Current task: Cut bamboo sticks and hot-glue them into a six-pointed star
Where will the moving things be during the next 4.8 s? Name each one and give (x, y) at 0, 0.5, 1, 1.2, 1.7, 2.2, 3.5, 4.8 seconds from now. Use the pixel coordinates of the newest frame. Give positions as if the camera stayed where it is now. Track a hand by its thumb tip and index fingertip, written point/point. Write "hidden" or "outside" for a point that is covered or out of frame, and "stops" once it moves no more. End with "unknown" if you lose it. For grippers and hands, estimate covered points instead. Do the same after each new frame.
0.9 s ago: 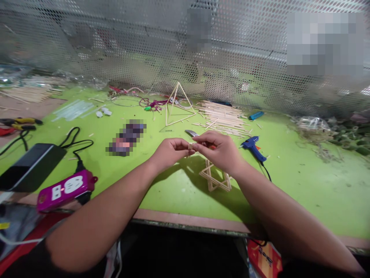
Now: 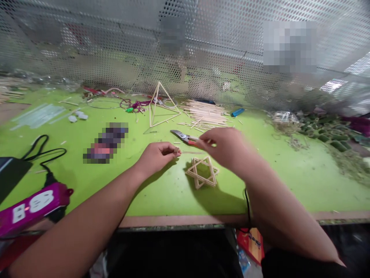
blue hot glue gun: (235, 140) (236, 139) (249, 128) (249, 128) (263, 127) (249, 134) (238, 144) (239, 145)
six-pointed bamboo star: (202, 171) (202, 171) (202, 171) (202, 171) (202, 171) (202, 171) (202, 171) (186, 138)
left hand: (182, 154)/(179, 154) (181, 154)/(178, 154) (185, 155)/(177, 155) (185, 154)/(178, 155) (185, 155)/(177, 155) (185, 154)/(177, 155) (181, 149)/(173, 146) (168, 134)/(164, 133)
right hand: (198, 142)/(200, 146) (237, 148)/(241, 154) (252, 140)/(245, 141) (251, 141)/(245, 140) (262, 133)/(263, 140) (249, 139)/(246, 146) (242, 148)/(243, 151) (185, 144)/(184, 136)

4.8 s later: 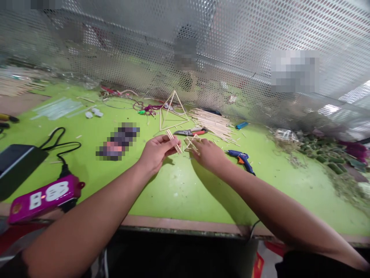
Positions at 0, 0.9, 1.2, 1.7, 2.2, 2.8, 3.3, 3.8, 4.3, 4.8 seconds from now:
short bamboo stick: hidden (190, 175) (184, 169) (188, 167) (191, 166) (194, 165) (194, 167) (195, 167) (195, 164) (195, 163)
short bamboo stick: hidden hidden (212, 172) (207, 167) stops
left hand: (181, 140)/(176, 139) (201, 174)/(196, 169) (195, 165)/(191, 162) (190, 165)/(186, 161) (196, 166)/(195, 167) (197, 165)/(194, 166) (192, 161)/(186, 165) (195, 167)/(195, 167) (193, 172)/(195, 174) (188, 177)/(196, 170)
right hand: (192, 151)/(192, 142) (193, 163)/(194, 164) (206, 162)/(208, 165) (215, 160)/(215, 163) (221, 166)/(221, 169) (226, 171)/(218, 168) (229, 167)/(224, 166) (223, 168)/(220, 169) (216, 167)/(213, 171) (216, 169)/(213, 172)

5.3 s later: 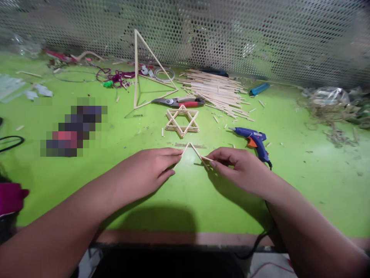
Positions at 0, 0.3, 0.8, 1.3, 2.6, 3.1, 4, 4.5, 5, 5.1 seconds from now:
short bamboo stick: (209, 159) (210, 159) (189, 178) (189, 174) (190, 172) (190, 173) (190, 176) (190, 173) stops
left hand: (173, 168)/(187, 160) (171, 168)/(184, 160) (165, 160)/(173, 159) (167, 173)/(168, 170) unknown
right hand: (211, 161)/(207, 165) (212, 160)/(206, 162) (196, 177)/(193, 186) unknown

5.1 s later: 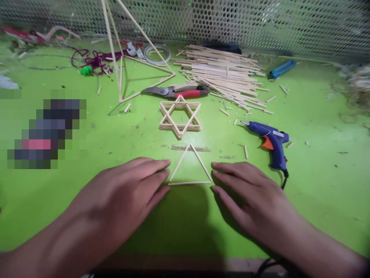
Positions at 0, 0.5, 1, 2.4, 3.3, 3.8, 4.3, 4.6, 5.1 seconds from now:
blue hot glue gun: (273, 137) (273, 137) (273, 137) (273, 137) (271, 137) (309, 129) (281, 159) (274, 165) (276, 170)
left hand: (167, 184)/(172, 173) (169, 183)/(170, 178) (166, 182)/(170, 179) (167, 184)/(171, 181) (178, 223)/(183, 206) (200, 236)/(198, 201) (205, 231)/(198, 192) (204, 228)/(200, 192) (201, 223)/(201, 190)
right hand: (220, 186)/(211, 176) (219, 186)/(210, 180) (218, 185)/(209, 180) (219, 184)/(210, 179) (268, 150)/(284, 167) (296, 160)/(299, 164) (273, 185)/(278, 186) (268, 189)/(275, 189) (270, 191)/(275, 202)

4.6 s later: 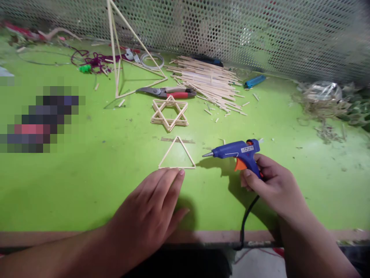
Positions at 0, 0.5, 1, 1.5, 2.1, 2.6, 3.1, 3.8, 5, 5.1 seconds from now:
blue hot glue gun: (243, 152) (243, 155) (251, 160) (251, 160) (242, 172) (238, 175) (238, 175) (260, 141) (253, 148) (253, 148)
left hand: (186, 205)/(184, 174) (184, 202)/(185, 173) (181, 200)/(187, 173) (181, 202)/(186, 173) (181, 202)/(186, 176) (181, 200)/(187, 176) stops
right hand: (239, 172)/(244, 172) (239, 172)/(243, 181) (243, 172)/(256, 189) (242, 173)/(255, 189) (232, 184)/(236, 196) (228, 185)/(233, 196) (228, 189)/(227, 192) (252, 153)/(254, 167) (191, 155)/(193, 159) (192, 155)/(193, 159)

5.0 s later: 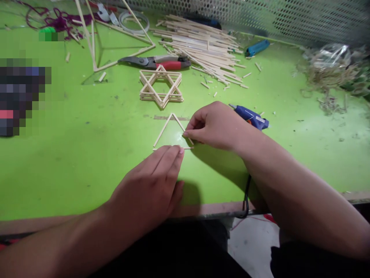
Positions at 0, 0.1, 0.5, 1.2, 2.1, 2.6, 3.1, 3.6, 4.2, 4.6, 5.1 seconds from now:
left hand: (179, 177)/(182, 151) (180, 177)/(183, 151) (179, 178)/(185, 151) (180, 178)/(186, 151) (177, 182)/(184, 156) (165, 120)/(162, 116) (166, 127)/(168, 120) (164, 130)/(168, 123) (164, 132)/(169, 124) (147, 116)/(149, 121) (124, 173)/(130, 173)
right hand: (188, 133)/(190, 137) (188, 133)/(190, 138) (189, 136)/(189, 140) (190, 136)/(190, 140) (192, 129)/(197, 139) (193, 125)/(188, 131) (187, 128)/(183, 135) (186, 128)/(184, 137) (185, 129)/(183, 136) (254, 120)/(269, 143) (251, 135)/(254, 141)

